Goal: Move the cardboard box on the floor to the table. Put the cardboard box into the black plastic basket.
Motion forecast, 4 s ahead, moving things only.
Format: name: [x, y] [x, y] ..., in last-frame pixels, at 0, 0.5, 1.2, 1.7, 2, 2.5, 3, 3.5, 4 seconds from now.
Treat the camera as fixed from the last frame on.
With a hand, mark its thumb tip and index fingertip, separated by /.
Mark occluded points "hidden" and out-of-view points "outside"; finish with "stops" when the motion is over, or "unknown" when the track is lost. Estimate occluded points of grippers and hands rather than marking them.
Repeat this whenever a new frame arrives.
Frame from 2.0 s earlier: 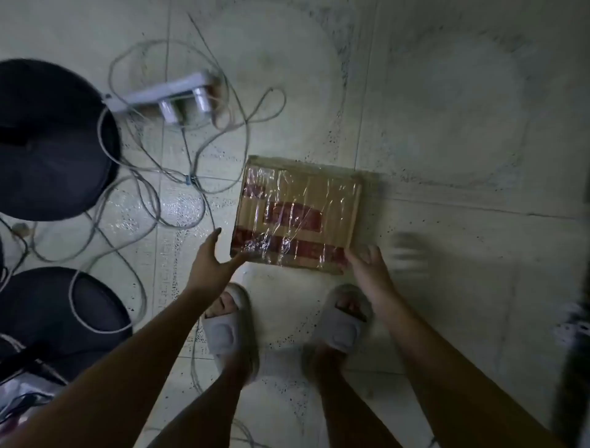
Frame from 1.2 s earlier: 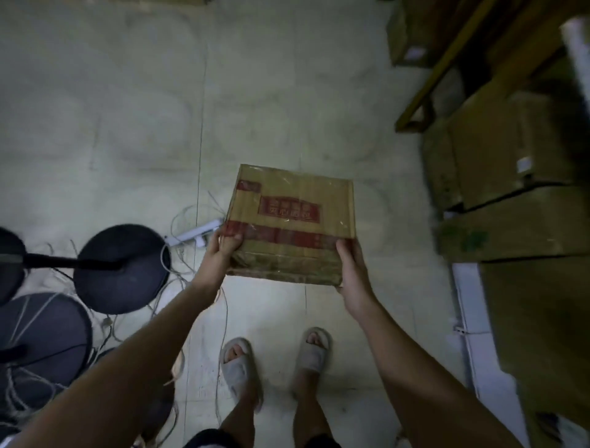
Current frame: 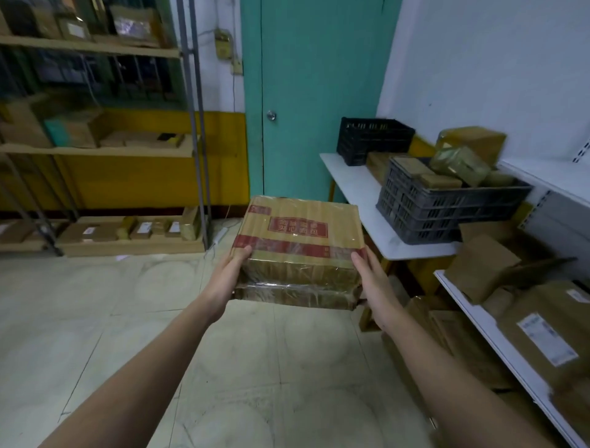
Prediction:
taped cardboard box with red stripe: [299, 248] [297, 182] [298, 140] [297, 125] [313, 132] [344, 148] [355, 157] stops
left hand: [250, 245]/[254, 247] [258, 177]/[261, 175] [274, 133]/[272, 135] [278, 118]/[279, 119] [297, 122]/[298, 123] [330, 140]/[332, 138] [344, 153]/[352, 148] [342, 163]/[353, 157] [340, 158]/[350, 156]
right hand: [354, 248]/[358, 241] [333, 186]/[337, 182] [323, 135]/[325, 135] [317, 127]/[317, 122] [329, 134]/[333, 138] [350, 150]/[358, 160] [356, 163]/[364, 171] stops

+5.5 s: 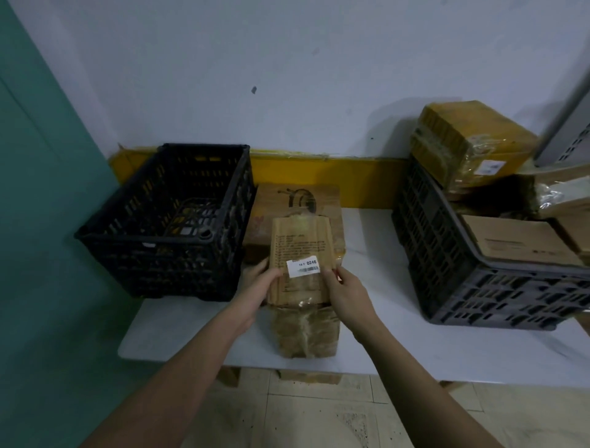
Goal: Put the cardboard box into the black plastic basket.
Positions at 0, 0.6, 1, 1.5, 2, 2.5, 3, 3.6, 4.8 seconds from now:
taped cardboard box with red stripe: [302, 277] [306, 270] [301, 236] [317, 200] [282, 149] [280, 159] [236, 131] [164, 160] [197, 200]
left hand: [290, 267]/[291, 255] [308, 259]/[264, 244] [251, 221]/[244, 210] [227, 164]/[211, 159] [255, 168]/[229, 133] [243, 170]/[229, 132] [136, 152]/[136, 140] [118, 219]/[115, 208] [140, 204]/[126, 178]
right hand: [324, 263]/[317, 266] [273, 304]/[301, 258] [356, 247]/[372, 248] [364, 228]/[346, 229] [345, 184]/[367, 189] [321, 185]/[335, 163] [273, 147]/[278, 158] [193, 161]/[204, 180] [212, 198]/[243, 202]

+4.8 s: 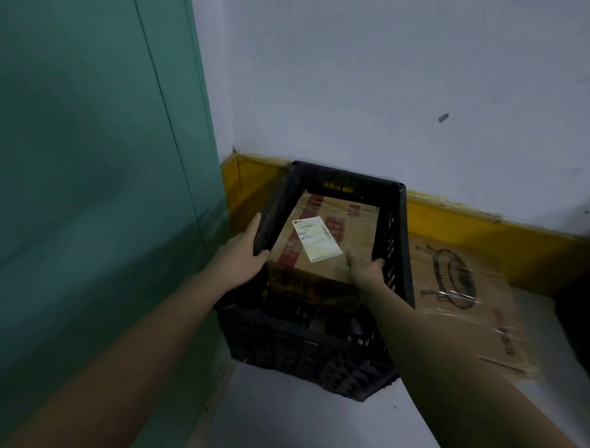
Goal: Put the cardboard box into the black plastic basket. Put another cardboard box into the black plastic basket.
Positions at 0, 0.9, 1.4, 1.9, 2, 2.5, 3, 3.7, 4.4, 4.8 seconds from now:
flat cardboard box with grill drawing: [461, 300] [461, 300] [461, 300] [461, 300] [461, 300] [461, 300] [472, 315] [494, 320] [545, 340] [512, 350]
left hand: [271, 249]/[258, 209] [261, 249]/[260, 208] [283, 239]/[266, 206] [413, 210]/[392, 188] [442, 218]/[417, 191] [488, 303]/[467, 274] [467, 371]/[449, 344] [469, 362]/[428, 325] [588, 338]/[509, 297] [527, 359]/[484, 322]
right hand: [351, 251]/[382, 260] [343, 257]/[357, 254] [359, 226]/[363, 237] [464, 214]/[467, 199] [484, 219]/[487, 205] [535, 298]/[536, 291] [546, 363]/[543, 370] [584, 367]/[568, 364] outside outside

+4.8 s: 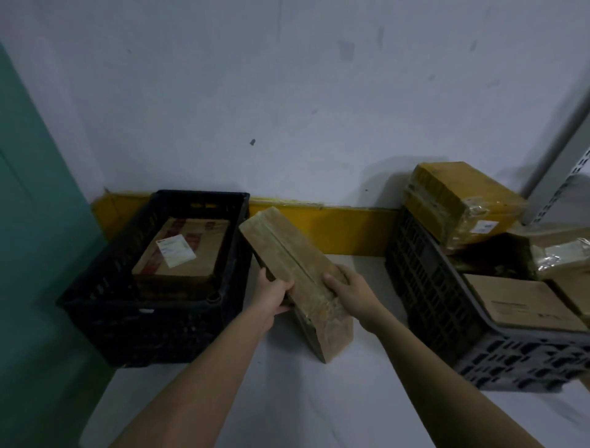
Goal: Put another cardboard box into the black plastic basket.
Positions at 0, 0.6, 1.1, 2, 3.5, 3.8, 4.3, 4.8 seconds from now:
flat cardboard box with grill drawing: [297, 282] [309, 235] [310, 215] [303, 210] [166, 243] [171, 247] [179, 247] [165, 236]
left hand: [291, 280]/[276, 268] [304, 225]/[280, 244] [272, 221]/[256, 216] [268, 209]/[239, 190] [82, 216]/[78, 239] [99, 226]/[80, 210] [113, 237]/[87, 209] [238, 189]/[229, 179]
right hand: [323, 272]/[324, 268] [311, 264]/[316, 244] [375, 231]/[389, 232] [386, 237]/[386, 234] [231, 263]/[228, 272] [229, 257]/[227, 269] [229, 257]/[233, 269] [263, 204]/[279, 200]

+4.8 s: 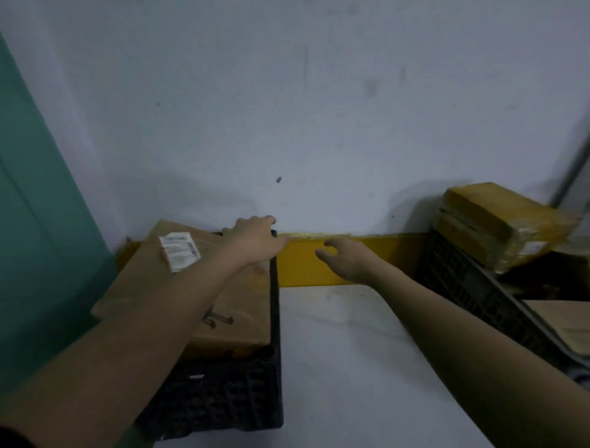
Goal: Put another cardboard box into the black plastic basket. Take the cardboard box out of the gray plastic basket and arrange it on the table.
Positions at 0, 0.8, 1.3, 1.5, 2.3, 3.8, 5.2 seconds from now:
yellow taped box: [500, 224] [500, 224] [475, 230] [470, 233] [468, 224] [346, 273] [325, 326]
small tape-wrapped brown box: outside outside outside outside outside [449, 266] [380, 322]
left hand: [290, 232]/[274, 221] [514, 213]/[477, 205] [513, 200]/[486, 204] [514, 204]/[480, 212] [519, 214]/[491, 207] [365, 269]/[340, 253] [369, 361]/[350, 325]
right hand: [314, 246]/[325, 238] [568, 210]/[565, 208] [562, 198]/[566, 197] [545, 205]/[543, 212] [572, 223]/[577, 226] [449, 263]/[458, 239] [383, 356]/[378, 330]

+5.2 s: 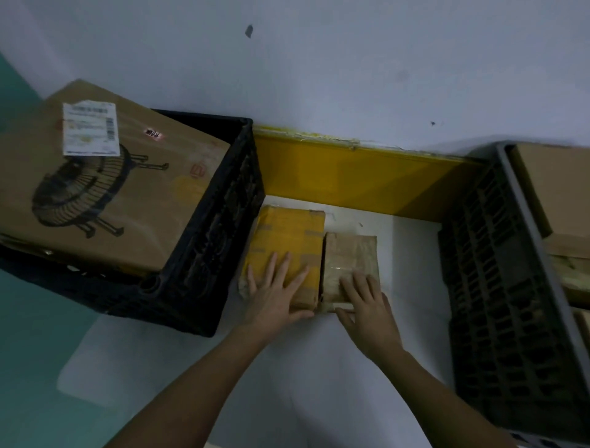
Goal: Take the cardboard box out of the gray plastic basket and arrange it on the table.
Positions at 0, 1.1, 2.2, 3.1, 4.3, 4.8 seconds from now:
yellow taped box: [286, 254] [279, 206] [273, 210] stops
small tape-wrapped brown box: [350, 268] [335, 210] [346, 220] stops
slim plain cardboard box: [558, 196] [558, 196] [558, 196] [558, 196] [544, 182] [525, 115]
left hand: [313, 309]/[305, 263] [277, 246]/[295, 209] [365, 240]/[355, 216] [543, 274]/[522, 250] outside/[555, 182] [562, 163]/[531, 130]
right hand: [336, 307]/[344, 276] [329, 247]/[330, 214] [384, 237]/[388, 237] outside outside outside

